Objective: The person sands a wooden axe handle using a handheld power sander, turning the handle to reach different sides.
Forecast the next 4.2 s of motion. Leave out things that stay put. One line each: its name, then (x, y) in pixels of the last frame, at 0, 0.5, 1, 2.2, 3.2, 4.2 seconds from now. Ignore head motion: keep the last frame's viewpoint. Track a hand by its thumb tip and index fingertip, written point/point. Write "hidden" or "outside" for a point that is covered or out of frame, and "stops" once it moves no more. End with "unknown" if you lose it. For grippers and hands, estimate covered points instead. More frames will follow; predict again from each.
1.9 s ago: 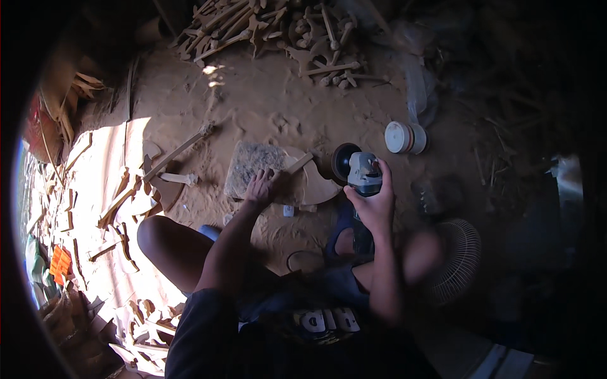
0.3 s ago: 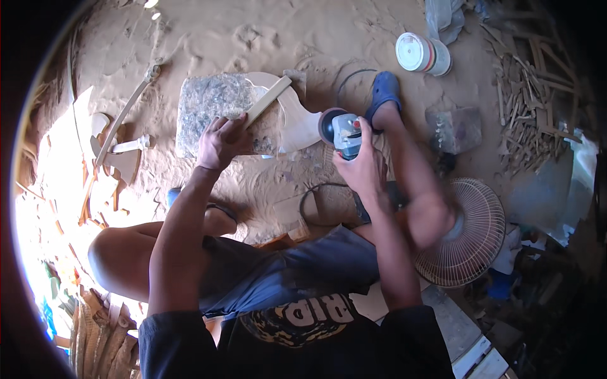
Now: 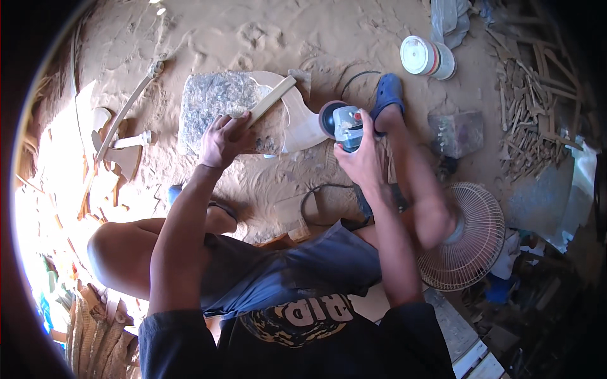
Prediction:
wooden axe: (271, 99) (273, 98) (269, 99) (270, 100) (261, 133) (273, 136)
handheld power sander: (348, 134) (315, 140) (313, 148) (325, 118) (379, 135) (283, 130)
left hand: (251, 134)/(249, 114) (251, 135)/(247, 114) (250, 135)/(249, 115) (250, 133)/(248, 115) (288, 160)/(286, 163) (295, 168)/(297, 173)
right hand: (341, 145)/(363, 110) (313, 155)/(326, 113) (312, 169)/(322, 126) (321, 132)/(342, 94) (381, 124)/(370, 119) (274, 145)/(297, 101)

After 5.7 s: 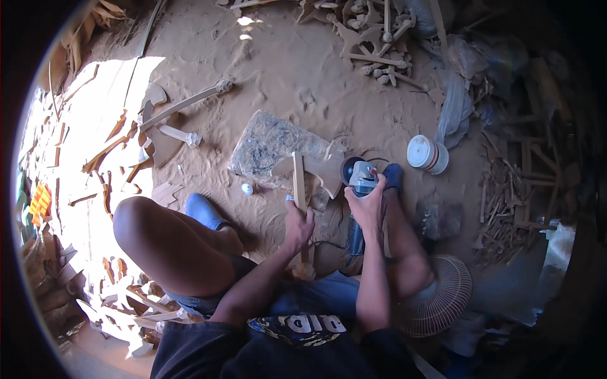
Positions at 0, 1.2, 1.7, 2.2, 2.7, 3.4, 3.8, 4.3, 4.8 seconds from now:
wooden axe: (299, 178) (291, 158) (282, 154) (281, 150) (283, 151) (278, 148) (278, 148) (282, 148) (283, 148)
handheld power sander: (361, 185) (353, 213) (336, 219) (363, 200) (355, 205) (353, 205) (366, 197) stops
left hand: (307, 208)/(299, 207) (261, 193)/(266, 187) (254, 188)/(257, 183) (249, 180)/(247, 180) (260, 180)/(253, 177) (249, 176)/(247, 170) (245, 176)/(245, 172) (256, 175)/(250, 173) (253, 168)/(251, 162)
right hand: (350, 190)/(379, 175) (343, 224)/(366, 204) (330, 230)/(352, 205) (352, 209)/(373, 194) (348, 216)/(365, 196) (347, 218)/(365, 196) (357, 207)/(377, 190) (358, 206)/(377, 189) (359, 200)/(380, 188)

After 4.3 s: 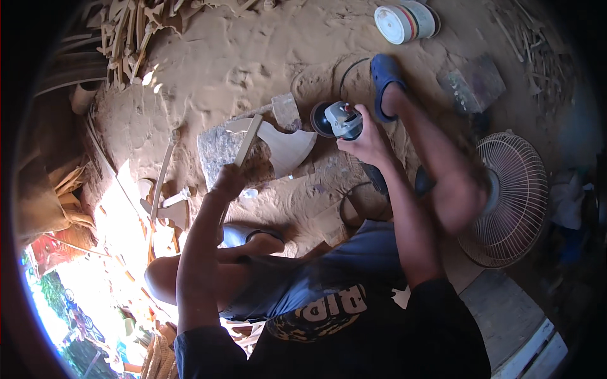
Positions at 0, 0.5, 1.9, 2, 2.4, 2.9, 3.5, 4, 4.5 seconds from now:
wooden axe: (249, 138) (248, 139) (242, 148) (240, 148) (242, 147) (240, 148) (242, 150) stops
handheld power sander: (346, 124) (351, 122) (333, 141) (328, 141) (333, 139) (334, 134) (310, 144) (302, 138) (305, 140)
right hand: (342, 141)/(354, 106) (339, 135)/(356, 103) (319, 154)/(348, 119) (315, 154)/(343, 118) (319, 153)/(348, 119) (323, 148)/(350, 115) (298, 156)/(325, 124) (282, 156)/(317, 113) (287, 157)/(319, 115)

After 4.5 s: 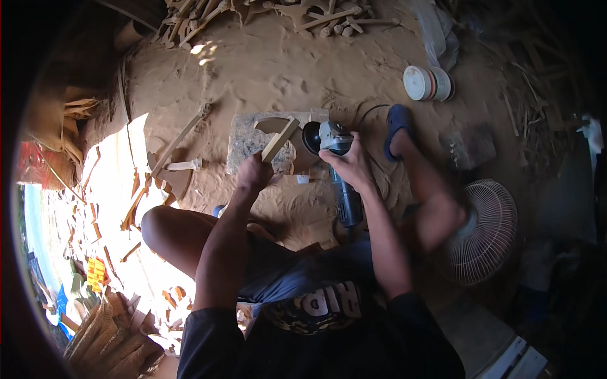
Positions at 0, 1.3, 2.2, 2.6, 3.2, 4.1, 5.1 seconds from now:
wooden axe: (279, 141) (275, 139) (279, 138) (277, 139) (276, 138) (276, 136) (264, 129)
handheld power sander: (337, 146) (334, 151) (349, 147) (332, 147) (335, 150) (354, 145) (363, 154)
right hand: (322, 153)/(351, 133) (319, 155)/(349, 139) (332, 155)/(365, 133) (318, 150)/(344, 137) (319, 154)/(352, 139) (343, 154)/(371, 137) (351, 160)/(380, 146)

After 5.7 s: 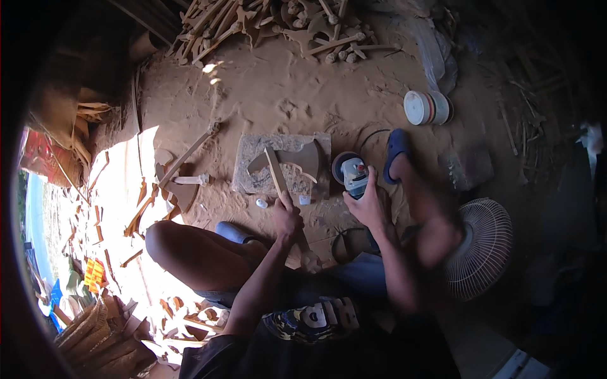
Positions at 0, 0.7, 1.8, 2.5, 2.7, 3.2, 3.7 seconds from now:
handheld power sander: (356, 182) (319, 192) (330, 197) (306, 172) (299, 173) (306, 177) (319, 187)
left hand: (285, 190)/(291, 204) (288, 200)/(294, 210) stops
right hand: (349, 194)/(372, 168) (320, 206)/(334, 173) (328, 211)/(342, 180) (304, 188)/(315, 156) (297, 188)/(307, 153) (303, 190)/(316, 159) (312, 198)/(329, 166)

